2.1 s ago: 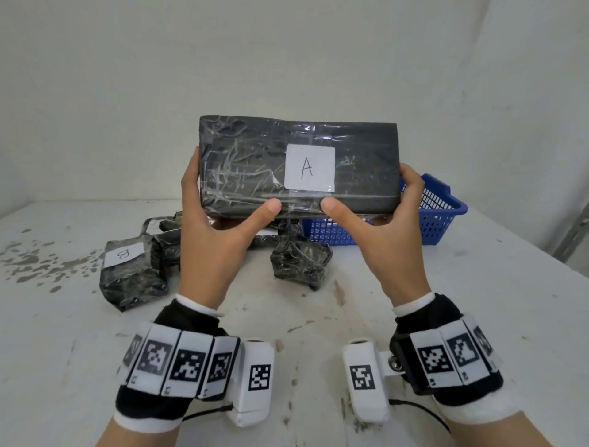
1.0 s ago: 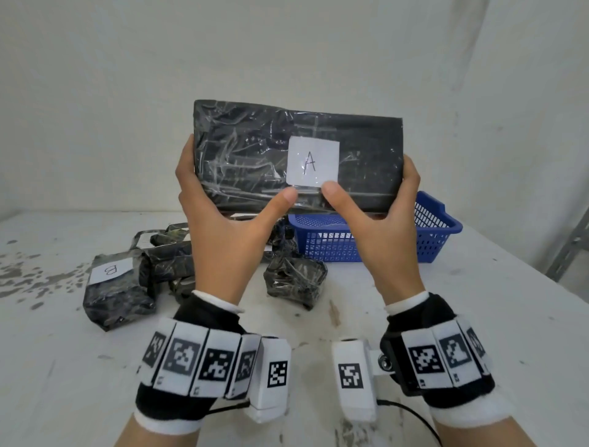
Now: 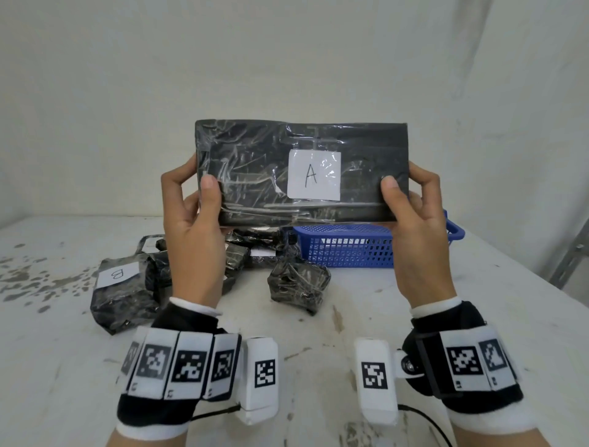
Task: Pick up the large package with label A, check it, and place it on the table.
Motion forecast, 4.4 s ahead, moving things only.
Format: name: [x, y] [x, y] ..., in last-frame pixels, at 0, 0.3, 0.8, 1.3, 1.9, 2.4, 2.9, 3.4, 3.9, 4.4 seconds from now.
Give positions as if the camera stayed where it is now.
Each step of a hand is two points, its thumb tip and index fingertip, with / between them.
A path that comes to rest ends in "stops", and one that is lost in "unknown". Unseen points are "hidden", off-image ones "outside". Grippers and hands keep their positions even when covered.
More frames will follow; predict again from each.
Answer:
large black wrapped package labeled A: [303, 172] [307, 177] [308, 188] [307, 198] [308, 199] [308, 211] [309, 220] [305, 223] [306, 222] [302, 209]
left hand: [208, 175]/[206, 159] [240, 183]/[210, 168] [301, 209]/[204, 155] [304, 200]/[207, 158] [231, 179]/[202, 156] [216, 175]/[211, 153] [265, 183]/[217, 160] [312, 213]/[219, 182] [309, 199]/[223, 187] [264, 183]/[205, 163]
right hand: [387, 180]/[393, 165] [372, 185]/[399, 169] [329, 207]/[397, 173] [341, 193]/[388, 158] [374, 181]/[395, 158] [396, 173]/[402, 182] [371, 180]/[392, 166] [330, 214]/[389, 163] [337, 202]/[388, 171] [372, 183]/[385, 160]

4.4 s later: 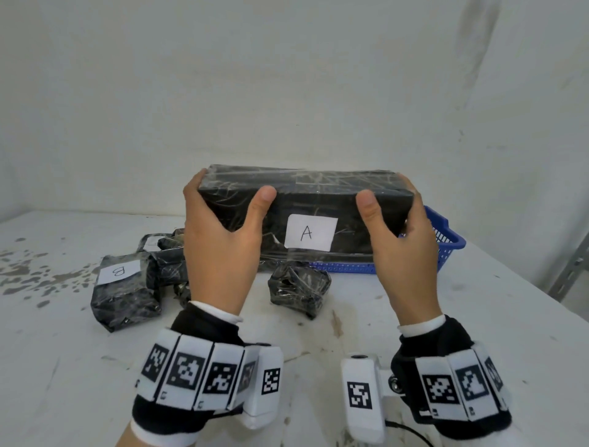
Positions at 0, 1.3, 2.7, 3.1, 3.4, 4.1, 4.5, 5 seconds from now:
large black wrapped package labeled A: [306, 213] [315, 206] [315, 216] [314, 214] [319, 201] [323, 184] [319, 184] [316, 192]
left hand: [270, 186]/[212, 164] [248, 184]/[236, 168] [309, 202]/[223, 178] [241, 190]/[237, 173] [251, 191]/[234, 159] [269, 203]/[241, 169] [292, 214]/[238, 155] [306, 227]/[237, 178]
right hand: [378, 190]/[389, 168] [388, 192]/[393, 173] [356, 201]/[394, 180] [380, 196]/[392, 183] [380, 202]/[396, 185] [398, 196]/[398, 174] [361, 208]/[389, 177] [338, 218]/[398, 174]

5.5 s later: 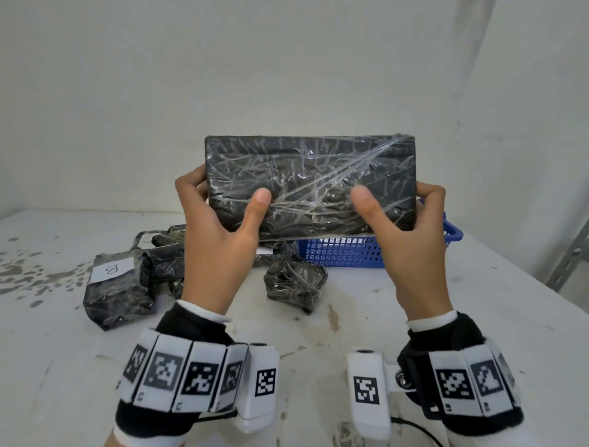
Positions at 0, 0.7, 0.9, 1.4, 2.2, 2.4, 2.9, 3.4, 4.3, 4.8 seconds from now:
large black wrapped package labeled A: [311, 186] [308, 190] [307, 203] [313, 211] [317, 218] [315, 218] [315, 217] [311, 206] [315, 206] [321, 204]
left hand: [262, 190]/[220, 168] [234, 169]/[198, 135] [232, 176]/[210, 146] [271, 185]/[214, 157] [299, 206]/[228, 170] [305, 201]/[224, 170] [272, 181]/[218, 166] [213, 165]/[213, 157] [223, 177]/[232, 174] [302, 216]/[240, 168]
right hand: [360, 197]/[395, 188] [385, 184]/[403, 171] [388, 182]/[414, 144] [384, 182]/[414, 152] [334, 204]/[413, 165] [331, 206]/[421, 160] [365, 188]/[407, 160] [398, 175]/[399, 154] [390, 186]/[393, 174] [356, 203]/[406, 160]

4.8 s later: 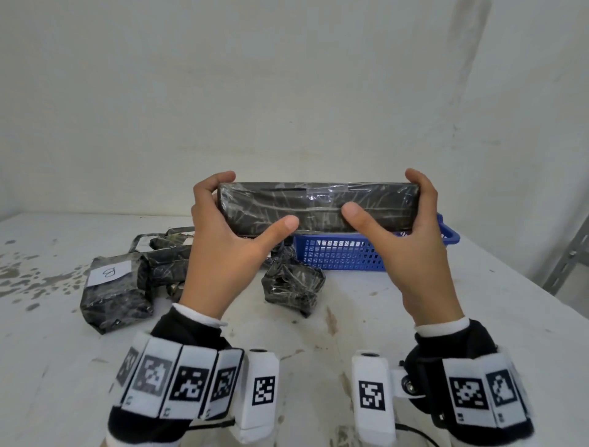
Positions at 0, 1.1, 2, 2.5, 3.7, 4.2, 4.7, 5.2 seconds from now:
large black wrapped package labeled A: [318, 207] [313, 204] [314, 184] [310, 192] [307, 191] [308, 197] [305, 213] [310, 220]
left hand: [300, 219]/[238, 172] [298, 201]/[221, 170] [262, 196]/[229, 175] [309, 222]/[225, 190] [203, 187]/[210, 157] [256, 186]/[224, 167] [304, 214]/[218, 195] [310, 206]/[212, 167]
right hand: [353, 206]/[403, 164] [343, 201]/[405, 169] [358, 211]/[399, 176] [333, 217]/[390, 163] [402, 194]/[404, 174] [369, 197]/[400, 173] [323, 224]/[396, 181] [338, 215]/[406, 176]

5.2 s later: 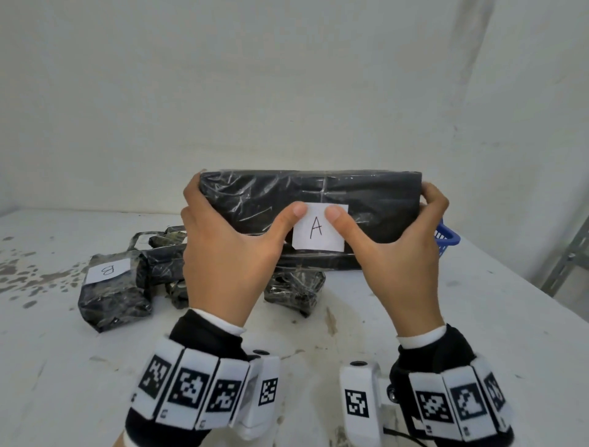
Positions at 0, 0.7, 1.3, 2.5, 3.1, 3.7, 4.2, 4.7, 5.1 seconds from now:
large black wrapped package labeled A: [311, 219] [302, 230] [309, 217] [309, 195] [331, 202] [320, 215] [320, 220] [309, 206] [313, 159]
left hand: [312, 205]/[212, 165] [246, 183]/[209, 185] [260, 186]/[202, 162] [283, 196]/[270, 168] [312, 234]/[299, 176] [278, 193]/[288, 172] [305, 216]/[293, 180] [291, 203]/[300, 220] [304, 233]/[289, 185]
right hand: [340, 214]/[407, 177] [385, 188]/[386, 175] [386, 195]/[391, 198] [339, 209]/[346, 188] [358, 212]/[353, 183] [348, 215]/[347, 188] [330, 229]/[346, 199] [342, 218]/[336, 187] [334, 240]/[352, 174]

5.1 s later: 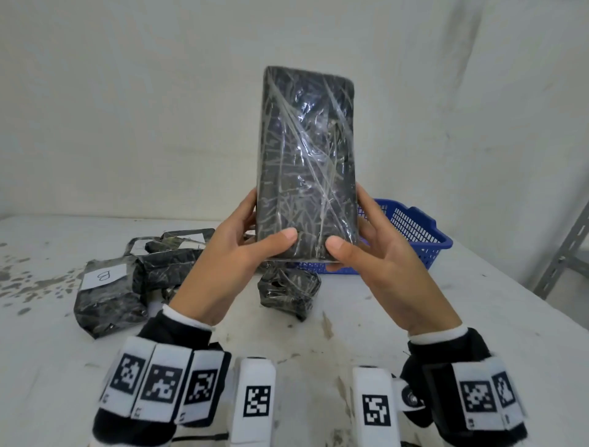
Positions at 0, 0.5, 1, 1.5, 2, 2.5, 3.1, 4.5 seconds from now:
large black wrapped package labeled A: [307, 166] [306, 159] [311, 168] [301, 179] [304, 191] [305, 198] [311, 212] [307, 208]
left hand: [299, 238]/[284, 191] [289, 224]/[287, 190] [289, 221]/[293, 194] [283, 215]/[268, 171] [292, 214]/[256, 155] [277, 203]/[260, 159] [289, 210]/[269, 171] [280, 193]/[261, 169]
right hand: [328, 245]/[345, 180] [327, 237]/[345, 182] [317, 240]/[345, 191] [326, 228]/[339, 203] [315, 235]/[356, 174] [337, 218]/[338, 202] [325, 225]/[355, 186] [325, 216]/[350, 175]

